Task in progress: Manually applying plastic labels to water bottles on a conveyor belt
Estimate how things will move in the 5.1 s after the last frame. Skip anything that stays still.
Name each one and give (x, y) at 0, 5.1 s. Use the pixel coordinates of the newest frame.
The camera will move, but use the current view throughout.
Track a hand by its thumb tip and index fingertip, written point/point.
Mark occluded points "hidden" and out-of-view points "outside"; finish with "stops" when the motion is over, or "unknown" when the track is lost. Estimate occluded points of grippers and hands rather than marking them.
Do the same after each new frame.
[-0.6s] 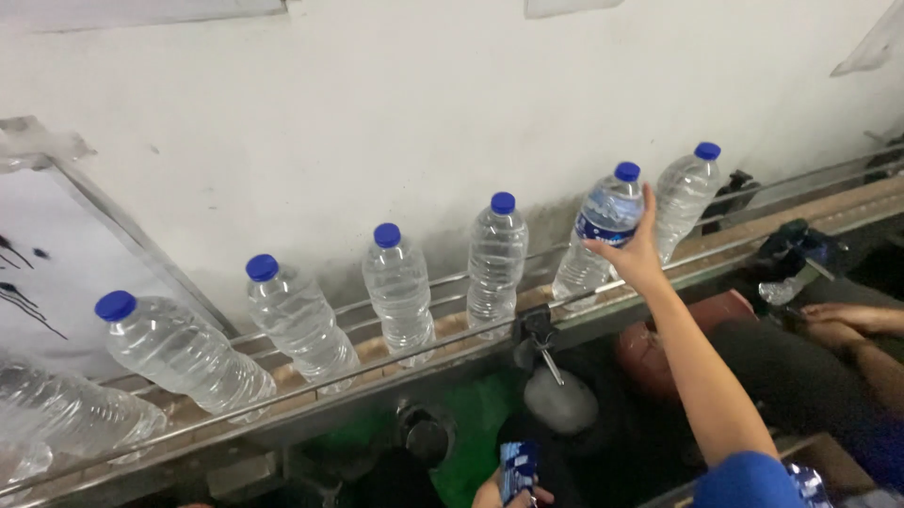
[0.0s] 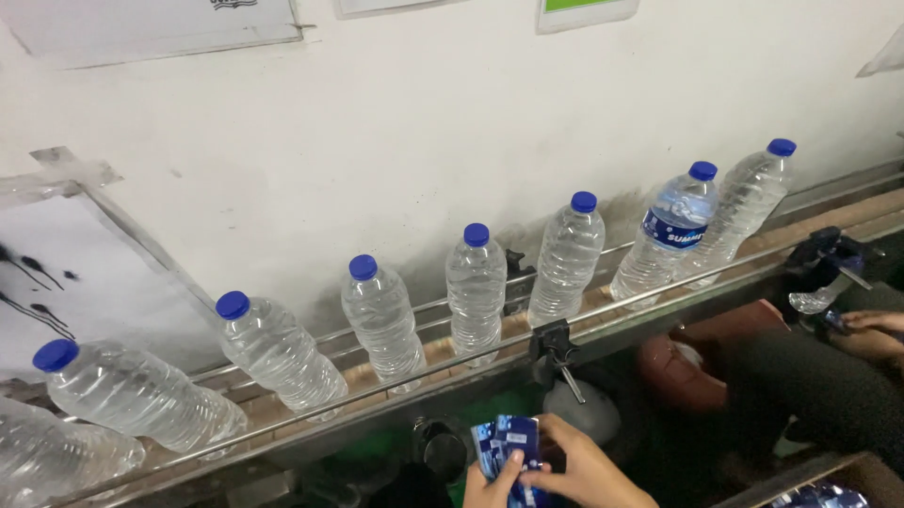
right hand: (515, 473)/(516, 426) (585, 238)/(613, 160)

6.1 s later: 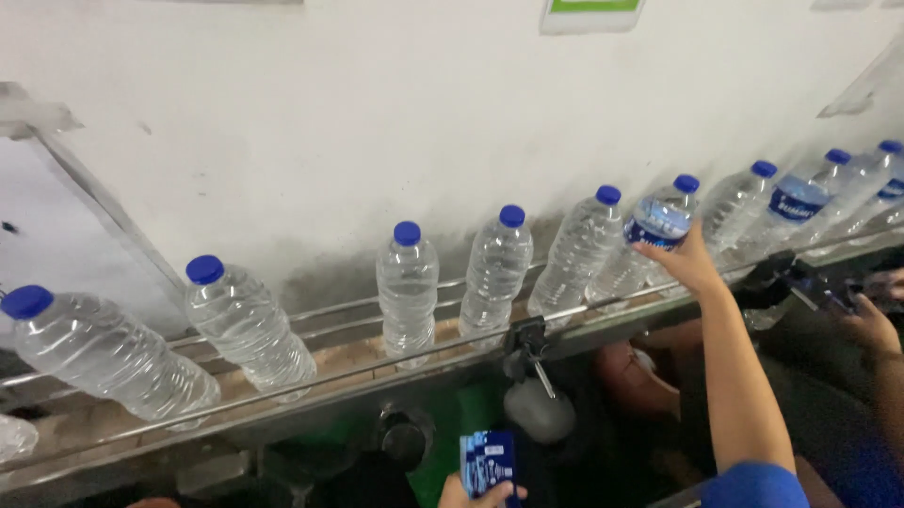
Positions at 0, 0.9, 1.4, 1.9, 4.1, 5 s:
stack of blue plastic labels: hidden (495, 464) (474, 469) (481, 465) hidden (482, 455)
blue plastic sleeve label: (658, 226) (750, 213) (750, 213) (750, 213) (750, 213) hidden
blue plastic sleeve label: hidden (641, 227) (649, 211) (680, 207) (878, 189) (878, 189)
blue plastic sleeve label: hidden hidden hidden hidden (672, 221) (785, 211)
right hand: (635, 247)/(680, 211) (621, 258)/(624, 241) (628, 218)/(656, 177) (645, 222)/(720, 184) (636, 239)/(651, 213) (627, 297)/(685, 260)

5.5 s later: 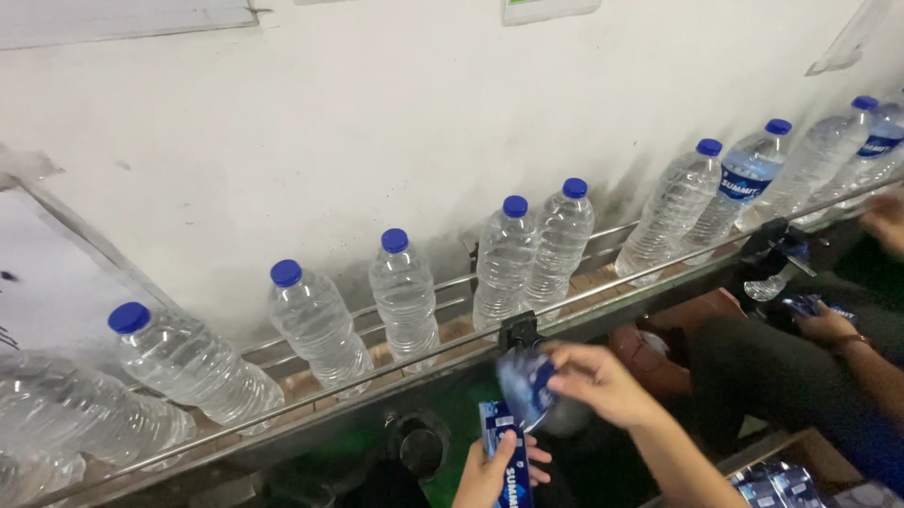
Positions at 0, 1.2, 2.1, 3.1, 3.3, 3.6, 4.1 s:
stack of blue plastic labels: (506, 454) hidden (491, 465) (501, 478) (489, 487) (494, 454) (498, 472)
blue plastic sleeve label: (527, 384) (667, 201) (768, 182) stops
blue plastic sleeve label: hidden hidden (637, 219) (680, 183) (688, 193) (742, 188) (742, 188)
right hand: (553, 379)/(549, 377) (641, 222)/(688, 178) (618, 251)/(619, 233) (653, 207)/(713, 175) (666, 205)/(737, 172) (522, 426)/(519, 403) (619, 271)/(623, 260)

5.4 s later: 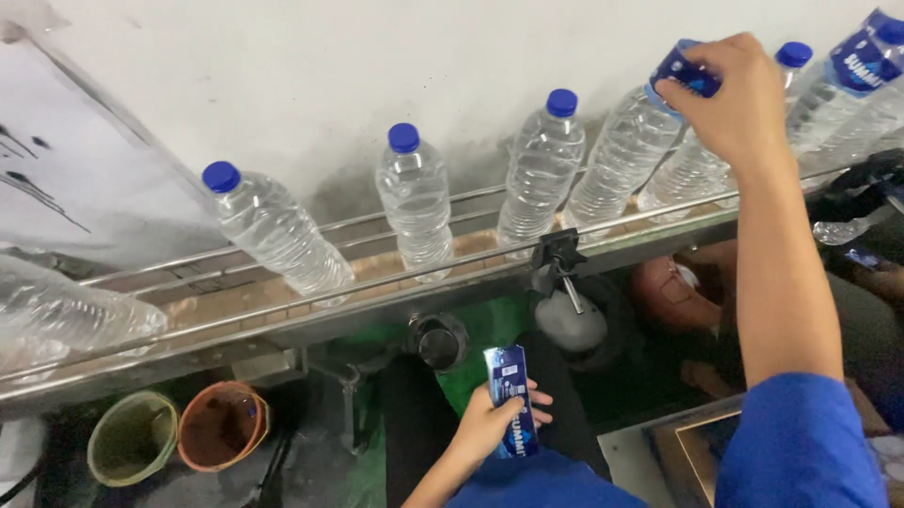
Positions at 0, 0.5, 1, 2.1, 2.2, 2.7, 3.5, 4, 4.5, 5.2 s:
stack of blue plastic labels: (511, 402) (483, 396) (513, 407) (502, 415) (505, 414) (475, 396) (537, 435) (539, 436) (487, 420) (467, 379)
blue plastic sleeve label: (685, 73) (778, 77) (778, 77) hidden hidden hidden hidden hidden hidden hidden
blue plastic sleeve label: hidden (486, 355) (582, 133) (666, 137) (678, 136) (855, 100) stops
blue plastic sleeve label: hidden hidden hidden hidden hidden (494, 363) (449, 150) (522, 157) (580, 165) (715, 110)
left hand: (524, 397)/(536, 388) (500, 373)/(501, 368) (530, 394)/(528, 418) (515, 425)/(525, 416) (518, 416)/(526, 407) (489, 375)/(498, 368) (546, 453)/(547, 435) (547, 450)/(551, 442) (512, 422)/(509, 426) (481, 352)/(496, 370)
right hand: (664, 87)/(688, 57) (506, 388)/(502, 345) (574, 131)/(572, 114) (638, 166)/(718, 112) (646, 166)/(707, 113) (489, 395)/(489, 366) (437, 194)/(460, 81) (499, 196)/(562, 118) (555, 204)/(607, 145) (522, 363)/(520, 363)

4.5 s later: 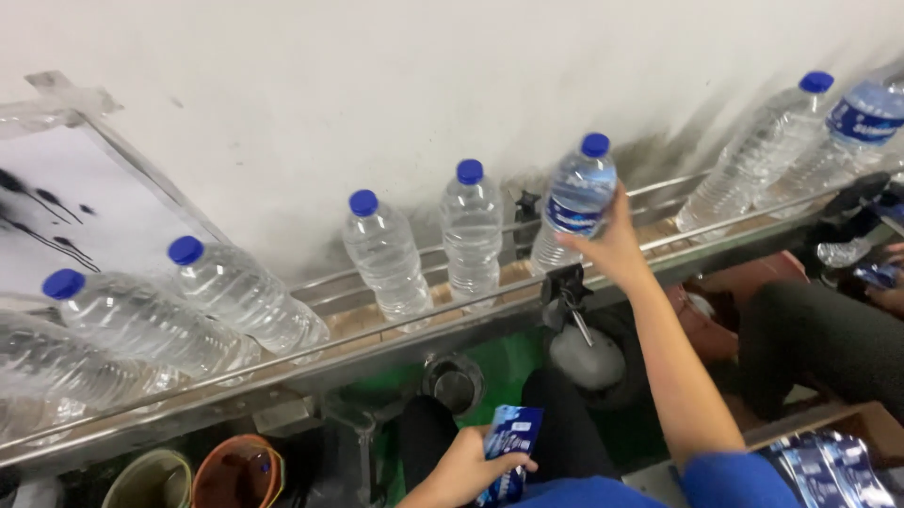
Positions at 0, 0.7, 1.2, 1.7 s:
stack of blue plastic labels: (508, 452) (487, 411) (506, 410) (505, 407)
blue plastic sleeve label: (579, 202) (674, 159) stops
blue plastic sleeve label: hidden (518, 387) (506, 172) (578, 188)
left hand: (533, 453)/(531, 457) (499, 383)/(515, 401) (527, 407)/(516, 430) (515, 401)/(526, 394)
right hand: (560, 238)/(604, 182) (539, 389)/(536, 389) (502, 181)/(495, 144) (559, 220)/(618, 149)

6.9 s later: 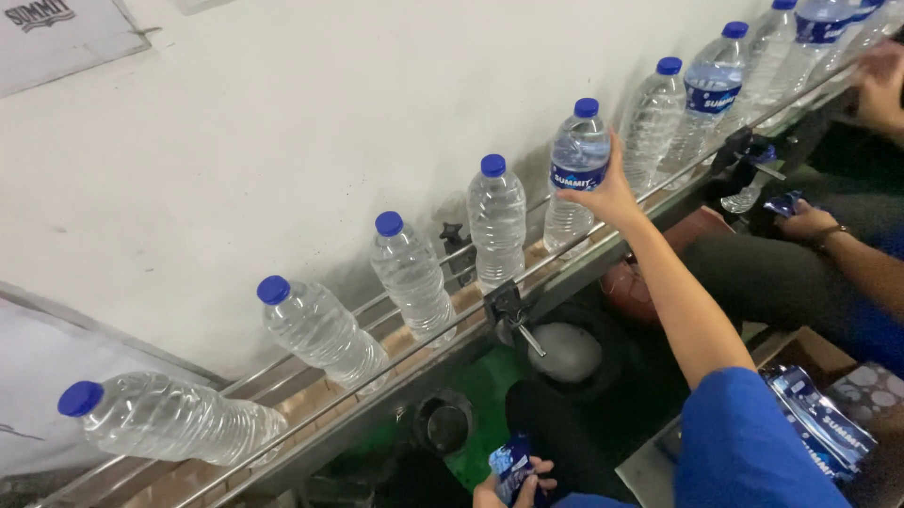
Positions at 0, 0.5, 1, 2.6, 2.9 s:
stack of blue plastic labels: (514, 471) (458, 444) (493, 457) (499, 473) (501, 470)
blue plastic sleeve label: (579, 165) (665, 118) stops
blue plastic sleeve label: hidden hidden (496, 353) (622, 147) (643, 118)
left hand: (536, 468)/(540, 465) (449, 425)/(428, 408) (505, 454)/(526, 471) (525, 475)/(534, 468) (524, 471)/(518, 463)
right hand: (559, 193)/(614, 127) (503, 418)/(479, 349) (520, 379)/(511, 367) (594, 167)/(665, 95) (617, 148)/(689, 85)

